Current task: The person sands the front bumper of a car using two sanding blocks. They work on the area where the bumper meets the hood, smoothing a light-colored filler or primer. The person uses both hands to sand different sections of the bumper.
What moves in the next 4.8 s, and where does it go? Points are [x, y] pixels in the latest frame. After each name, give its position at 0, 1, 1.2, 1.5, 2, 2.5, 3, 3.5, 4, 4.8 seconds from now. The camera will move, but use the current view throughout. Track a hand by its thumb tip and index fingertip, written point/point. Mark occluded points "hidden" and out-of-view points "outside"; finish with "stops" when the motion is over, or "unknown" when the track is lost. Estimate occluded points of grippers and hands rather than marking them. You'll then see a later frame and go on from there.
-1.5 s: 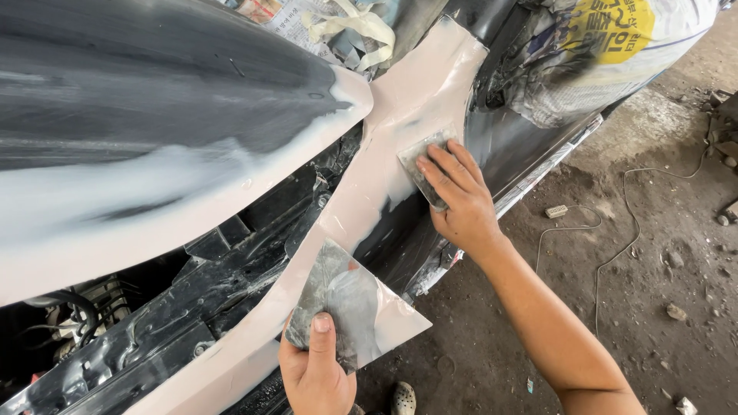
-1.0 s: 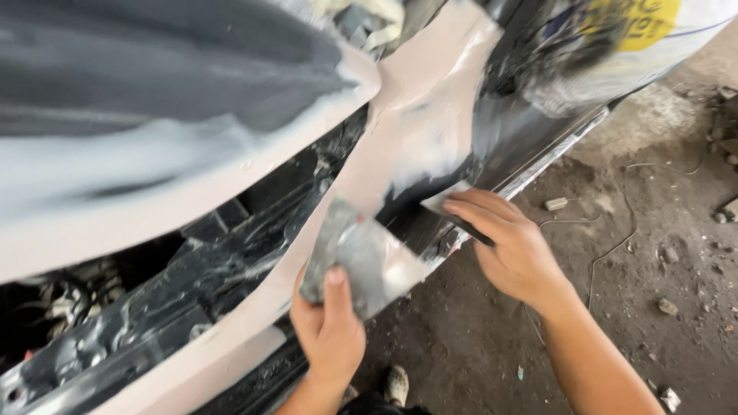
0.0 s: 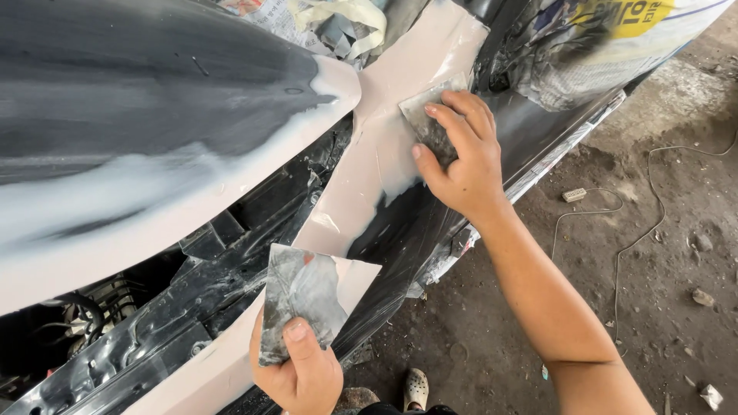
large tapered metal putty scraper: [309, 295] [340, 291] [267, 337] [282, 321] [283, 310] [277, 309] [276, 308] [275, 307] [278, 306] [294, 299]
small rectangular metal filler spreader: [436, 120] [385, 266] [399, 219] [400, 141] [403, 205] [378, 145] [390, 205] [370, 152] [370, 187] [413, 125]
left hand: [293, 318]/[287, 284] [329, 317]/[316, 284] [268, 360]/[263, 305] [270, 351]/[253, 317] [267, 339]/[267, 308] [260, 339]/[267, 309] [260, 338]/[262, 304] [260, 340]/[253, 306] [263, 336]/[254, 302] [279, 329]/[270, 296]
right hand: [421, 149]/[432, 112] [392, 318]/[378, 286] [402, 246]/[397, 214] [389, 175]/[390, 139] [395, 235]/[391, 200] [369, 178]/[363, 139] [388, 235]/[376, 201] [361, 188]/[360, 150] [362, 218]/[357, 182] [401, 156]/[407, 119]

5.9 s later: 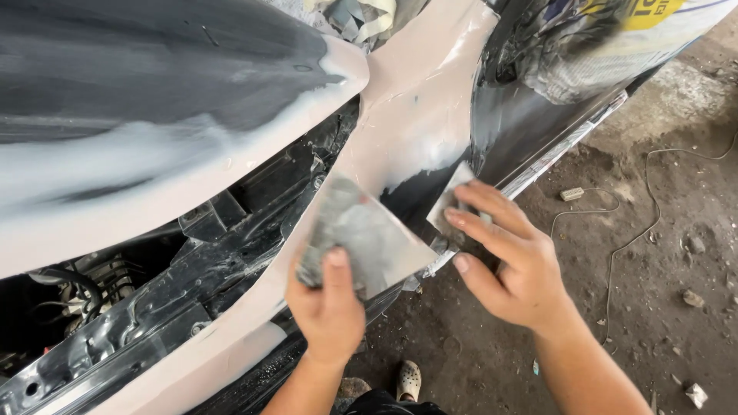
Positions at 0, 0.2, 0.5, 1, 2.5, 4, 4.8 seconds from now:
large tapered metal putty scraper: [360, 240] [358, 260] [305, 287] [308, 276] [343, 235] [332, 265] [333, 263]
small rectangular metal filler spreader: [461, 213] [414, 239] [437, 134] [418, 168] [443, 206] [444, 120] [462, 162]
left hand: [338, 255]/[341, 240] [350, 286]/[344, 256] [293, 313]/[294, 287] [298, 305]/[288, 275] [332, 254]/[336, 242] [319, 289]/[302, 260] [322, 286]/[310, 259]
right hand: [454, 255]/[447, 218] [419, 287]/[405, 264] [421, 171]/[425, 136] [409, 197]/[411, 160] [443, 239]/[430, 203] [431, 148]/[448, 105] [455, 196]/[459, 153]

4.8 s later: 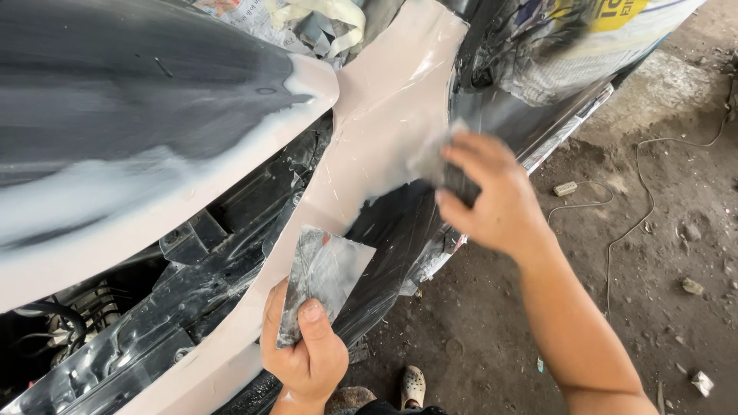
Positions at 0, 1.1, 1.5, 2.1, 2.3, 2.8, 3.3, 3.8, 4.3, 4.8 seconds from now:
large tapered metal putty scraper: [321, 277] [318, 279] [318, 280] [327, 277] [330, 277] [333, 277] [336, 274] [349, 261] [365, 298] [327, 300]
small rectangular metal filler spreader: [447, 164] [441, 74] [498, 54] [462, 62] [449, 80] [439, 107] [433, 142] [445, 183] [438, 279] [386, 325]
left hand: [310, 302]/[297, 274] [306, 302]/[298, 277] [308, 304]/[297, 277] [316, 304]/[302, 275] [320, 304]/[306, 275] [323, 304]/[309, 275] [327, 300]/[316, 271] [335, 283]/[328, 254] [335, 295]/[340, 278] [309, 319]/[309, 291]
right hand: [443, 198]/[443, 155] [441, 118]/[442, 68] [476, 80]/[490, 40] [448, 93]/[458, 54] [437, 108]/[444, 72] [429, 138]/[434, 103] [426, 174]/[428, 139] [449, 206]/[441, 176] [447, 316]/[429, 284] [427, 384]/[401, 344]

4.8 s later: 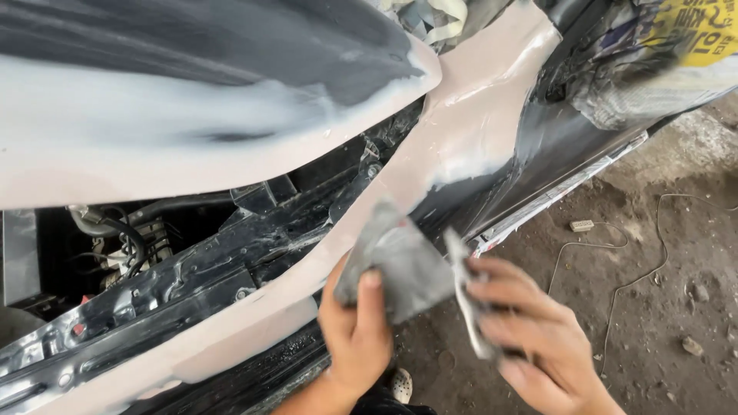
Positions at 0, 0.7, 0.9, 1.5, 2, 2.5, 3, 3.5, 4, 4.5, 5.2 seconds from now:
large tapered metal putty scraper: [394, 267] [347, 314] [341, 314] [334, 298] [325, 292] [319, 288] [310, 286] [316, 285] [319, 281] [384, 316] [406, 329]
small rectangular metal filler spreader: [468, 294] [478, 213] [457, 150] [439, 161] [453, 142] [436, 171] [445, 217] [471, 109] [484, 176] [467, 285] [469, 353]
left hand: [375, 281]/[377, 256] [339, 343]/[316, 306] [321, 346]/[297, 313] [316, 327]/[300, 297] [311, 321]/[296, 291] [305, 319]/[287, 288] [294, 315]/[278, 286] [301, 312]/[289, 283] [302, 306]/[298, 276] [353, 319]/[357, 296] [382, 328]/[387, 306]
right hand: [504, 354]/[483, 313] [465, 252]/[466, 216] [440, 182]/[450, 144] [428, 186]/[435, 152] [435, 165]/[443, 130] [416, 201]/[421, 165] [442, 241]/[439, 212] [459, 147]/[456, 117] [480, 206]/[473, 182] [469, 346]/[452, 311] [484, 369]/[471, 332]

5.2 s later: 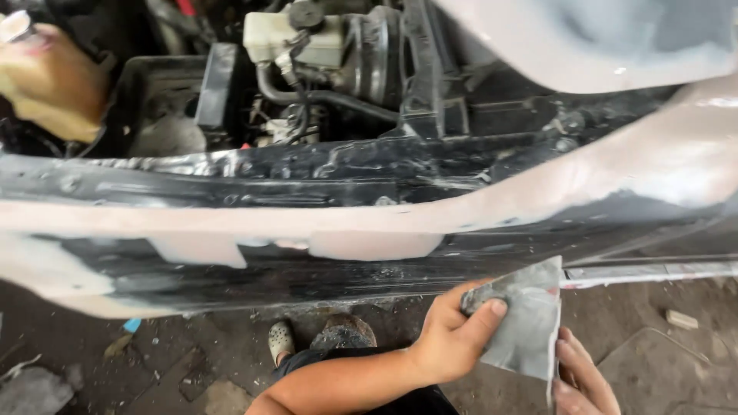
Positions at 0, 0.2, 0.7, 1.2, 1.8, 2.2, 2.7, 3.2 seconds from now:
large tapered metal putty scraper: [522, 317] [496, 314] [394, 354] [288, 395] outside outside outside outside
small rectangular metal filler spreader: [553, 371] [555, 340] hidden hidden outside outside outside outside
left hand: [499, 304]/[508, 288] [468, 302]/[482, 286] [456, 395]/[473, 368] [261, 394]/[280, 362] outside outside outside outside
right hand: [564, 393]/[566, 354] [544, 396]/[550, 351] [536, 302]/[535, 273] [434, 362]/[424, 333] outside outside outside outside

